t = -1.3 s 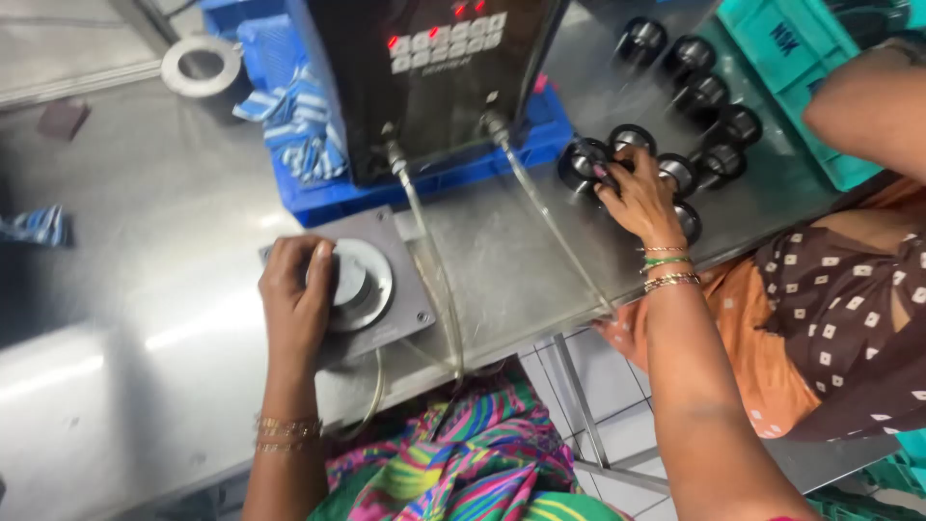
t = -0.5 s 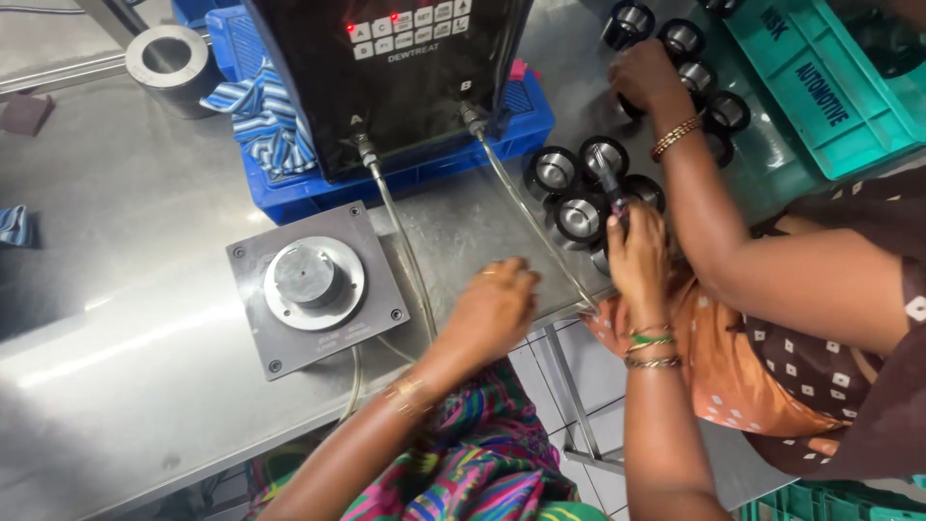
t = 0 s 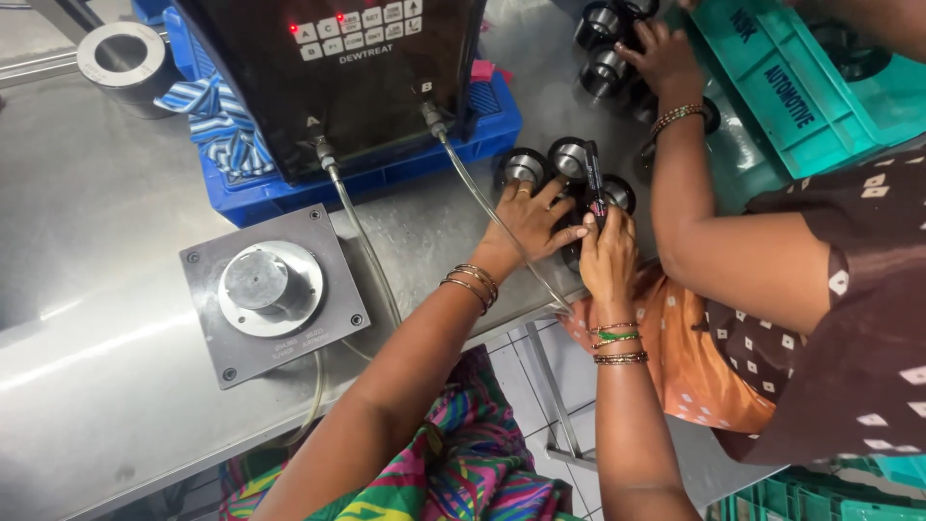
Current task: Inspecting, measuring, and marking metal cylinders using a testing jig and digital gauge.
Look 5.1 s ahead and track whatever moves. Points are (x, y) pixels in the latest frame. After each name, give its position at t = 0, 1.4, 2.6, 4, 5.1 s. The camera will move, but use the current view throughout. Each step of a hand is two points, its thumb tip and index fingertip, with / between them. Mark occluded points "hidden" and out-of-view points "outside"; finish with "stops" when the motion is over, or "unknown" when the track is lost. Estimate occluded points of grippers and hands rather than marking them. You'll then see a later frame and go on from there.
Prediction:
black marker pen: (595, 181) (508, 328) (489, 301) (524, 301) (465, 293)
black metal cylinder with silver bore: (521, 172) (434, 253) (434, 261) (437, 277) (427, 272)
left hand: (581, 234)/(570, 204) (461, 369)/(456, 352) (456, 283)/(447, 284) (440, 315)/(439, 308) (423, 325)/(430, 295)
right hand: (587, 216)/(602, 207) (484, 355)/(461, 325) (472, 274)/(473, 262) (491, 275)/(511, 257) (431, 270)/(446, 259)

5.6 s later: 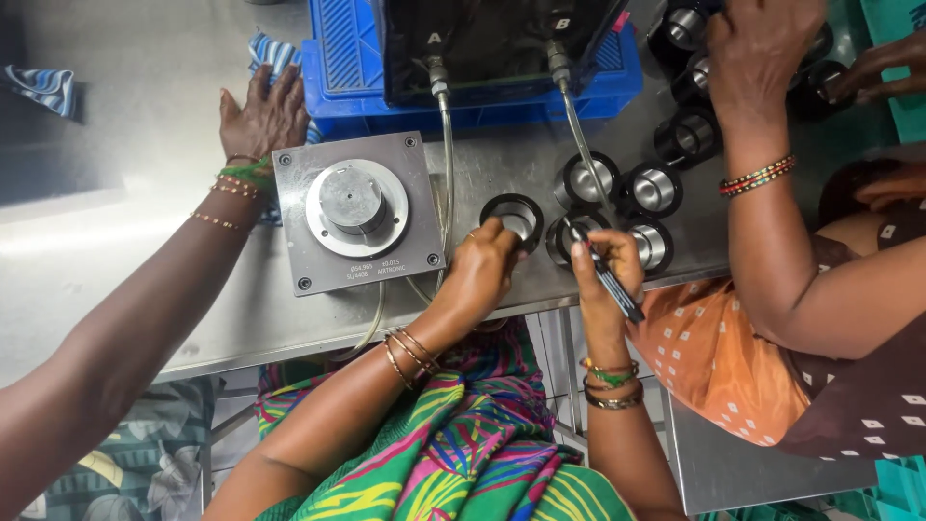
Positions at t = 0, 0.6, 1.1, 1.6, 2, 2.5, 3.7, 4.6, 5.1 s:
black marker pen: (608, 278) (572, 281) (584, 279) (601, 292) (638, 303) (637, 324) (615, 316) (662, 310) (662, 310)
black metal cylinder with silver bore: (511, 224) (516, 224) (513, 221) (517, 229) (528, 226) (517, 225) (518, 231) (472, 161) (472, 161)
black metal cylinder with silver bore: (573, 240) (573, 240) (573, 240) (573, 240) (573, 240) (573, 240) (573, 240) (578, 236) (543, 251)
left hand: (518, 257)/(512, 248) (500, 220)/(513, 225) (495, 213)/(510, 225) (486, 224)/(508, 236) (476, 233)/(509, 247) (459, 239)/(497, 244) (474, 251)/(506, 246) (535, 274)/(576, 244) (540, 281)/(537, 270)
right hand: (576, 246)/(591, 235) (540, 254)/(557, 245) (549, 249)/(562, 244) (573, 265)/(589, 253) (638, 320)/(647, 256) (598, 287)/(633, 262) (576, 269)/(601, 253) (637, 264)/(656, 255) (637, 266)/(654, 257)

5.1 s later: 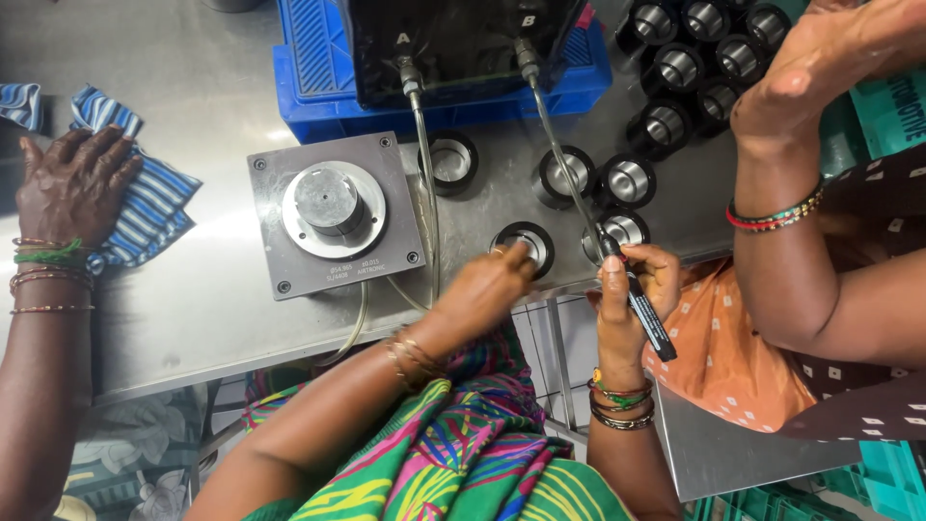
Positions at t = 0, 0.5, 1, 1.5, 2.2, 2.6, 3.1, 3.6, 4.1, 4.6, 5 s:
black marker pen: (638, 301) (624, 296) (608, 286) (595, 272) (527, 257) (520, 252) (574, 261) (571, 277) (575, 274) (584, 277) (610, 275)
black metal cylinder with silver bore: (522, 250) (493, 242) (494, 240) (484, 233) (482, 230) (483, 229) (483, 226) (499, 227) (498, 227) (468, 200) (468, 200)
black metal cylinder with silver bore: (566, 174) (566, 174) (566, 174) (566, 174) (566, 174) (566, 174) (566, 174) (566, 174) (566, 174) (566, 174) (537, 203)
left hand: (521, 280)/(518, 270) (494, 276)/(486, 272) (483, 273)/(489, 270) (489, 267)/(489, 266) (485, 273)/(490, 255) (477, 276)/(485, 250) (485, 266)/(490, 256) (486, 222)/(501, 236) (488, 223)/(500, 238) (509, 239)/(525, 191) (529, 243)/(535, 230)
right hand: (612, 260)/(628, 250) (596, 258)/(613, 249) (579, 252)/(593, 243) (563, 242)/(580, 233) (494, 234)/(509, 222) (486, 230)/(501, 217) (544, 235)/(556, 227) (540, 252)/(552, 250) (543, 250)/(551, 247) (560, 252)/(569, 245) (597, 247)/(601, 243)

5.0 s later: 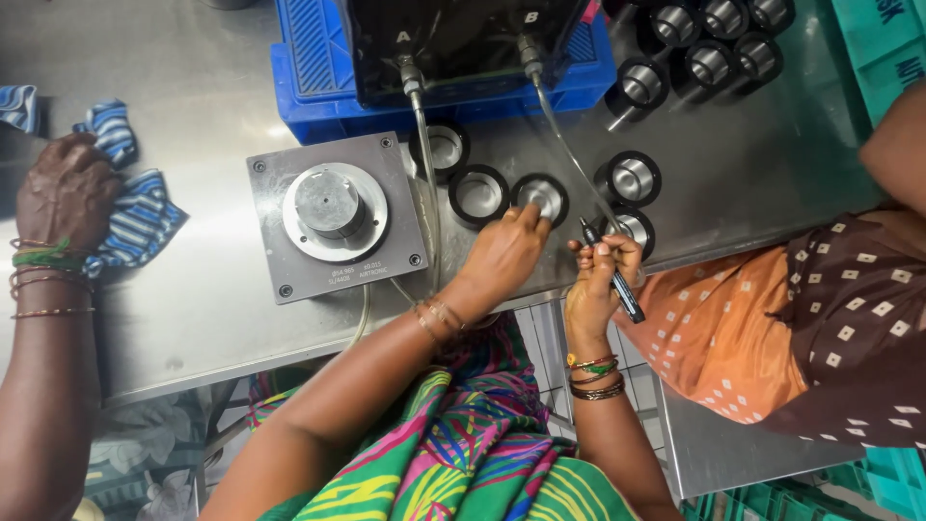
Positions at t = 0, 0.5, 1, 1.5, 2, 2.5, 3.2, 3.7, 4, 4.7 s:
black marker pen: (613, 274) (611, 268) (570, 277) (606, 274) (593, 291) (573, 275) (570, 274) (601, 279) (584, 268) (603, 269)
black metal cylinder with silver bore: (540, 200) (519, 238) (515, 241) (520, 237) (511, 229) (510, 229) (510, 228) (530, 221) (522, 186) (521, 183)
black metal cylinder with silver bore: (628, 233) (628, 233) (628, 233) (628, 233) (628, 233) (628, 233) (628, 233) (628, 233) (628, 233) (557, 231)
left hand: (531, 240)/(538, 226) (517, 277)/(518, 271) (490, 278)/(512, 259) (505, 275)/(512, 266) (501, 219)/(512, 238) (499, 217)/(510, 234) (500, 217)/(512, 234) (543, 249)/(531, 240) (503, 234)/(519, 212) (524, 253)/(541, 233)
right hand: (601, 244)/(606, 240) (598, 241)/(604, 235) (539, 243)/(551, 238) (581, 243)/(589, 241) (564, 264)/(575, 259) (544, 251)/(556, 245) (543, 250)/(556, 246) (579, 253)/(594, 248) (562, 240)/(584, 230) (578, 238)/(597, 231)

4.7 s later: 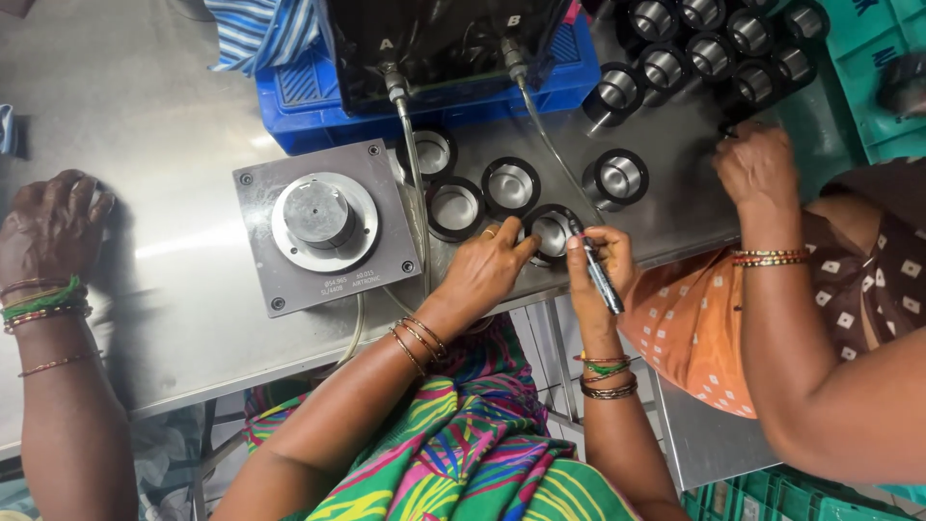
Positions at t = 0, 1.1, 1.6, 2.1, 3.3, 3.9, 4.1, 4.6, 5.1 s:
black marker pen: (596, 269) (616, 271) (602, 295) (570, 293) (628, 252) (642, 252) (648, 254) (648, 276) (600, 277)
black metal cylinder with silver bore: (550, 233) (549, 239) (511, 246) (511, 244) (532, 196) (524, 183) stops
black metal cylinder with silver bore: (618, 178) (618, 178) (618, 178) (618, 178) (594, 202) (561, 240) (560, 246) (543, 254) (522, 253)
left hand: (517, 257)/(534, 236) (549, 277)/(539, 259) (507, 237)/(500, 258) (501, 233)/(502, 260) (522, 248)/(539, 204) (564, 269)/(560, 261) (558, 281)/(544, 265) (560, 292)/(537, 283) (539, 285)/(515, 274)
right hand: (571, 239)/(589, 232) (594, 242)/(606, 237) (577, 270)/(586, 265) (538, 274)/(548, 272) (603, 219)/(608, 213) (594, 239)/(639, 216) (594, 252)/(642, 219) (623, 259)/(642, 241) (575, 258)/(586, 244)

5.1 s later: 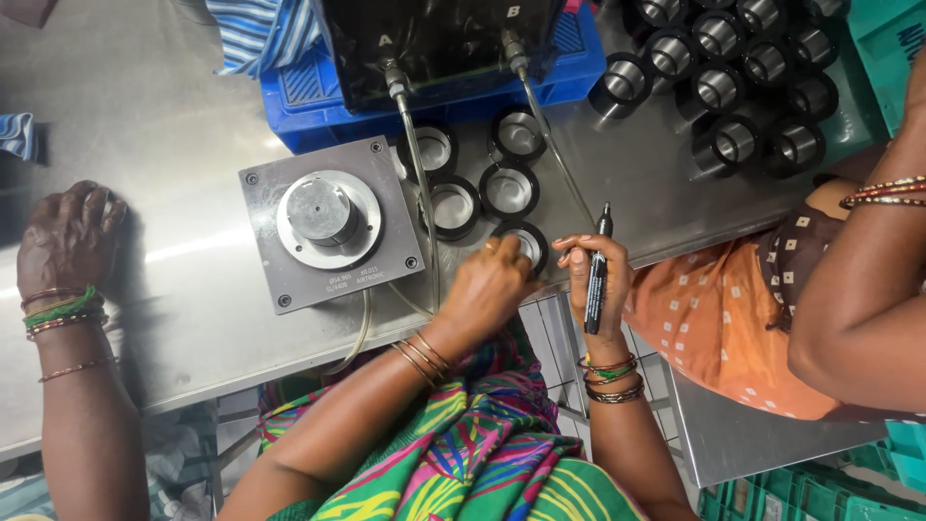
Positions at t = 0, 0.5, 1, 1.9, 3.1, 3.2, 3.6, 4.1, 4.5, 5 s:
black marker pen: (598, 272) (583, 266) (592, 271) (555, 262) (573, 277) (574, 276) (563, 272) (606, 281) (595, 264) (546, 278)
black metal cylinder with silver bore: (518, 249) (512, 241) (515, 230) (506, 235) (504, 219) (504, 220) (500, 220) (505, 230) stops
small black marker cap: hidden hidden hidden hidden (474, 277) (474, 277) (474, 277) (472, 267) (470, 257) (468, 242)
left hand: (537, 281)/(513, 270) (528, 271)/(520, 270) (528, 262)/(513, 260) (505, 271)/(503, 259) (484, 204)/(486, 235) (483, 203)/(486, 234) (483, 205)/(480, 239) (519, 267)/(510, 252) (467, 294)/(483, 263) (464, 245)/(472, 229)
right hand: (572, 253)/(583, 239) (556, 248)/(568, 233) (569, 256)/(570, 228) (521, 235)/(536, 229) (541, 258)/(553, 251) (541, 256)/(554, 249) (531, 250)/(546, 246) (586, 257)/(596, 251) (576, 248)/(586, 233) (561, 272)/(545, 254)

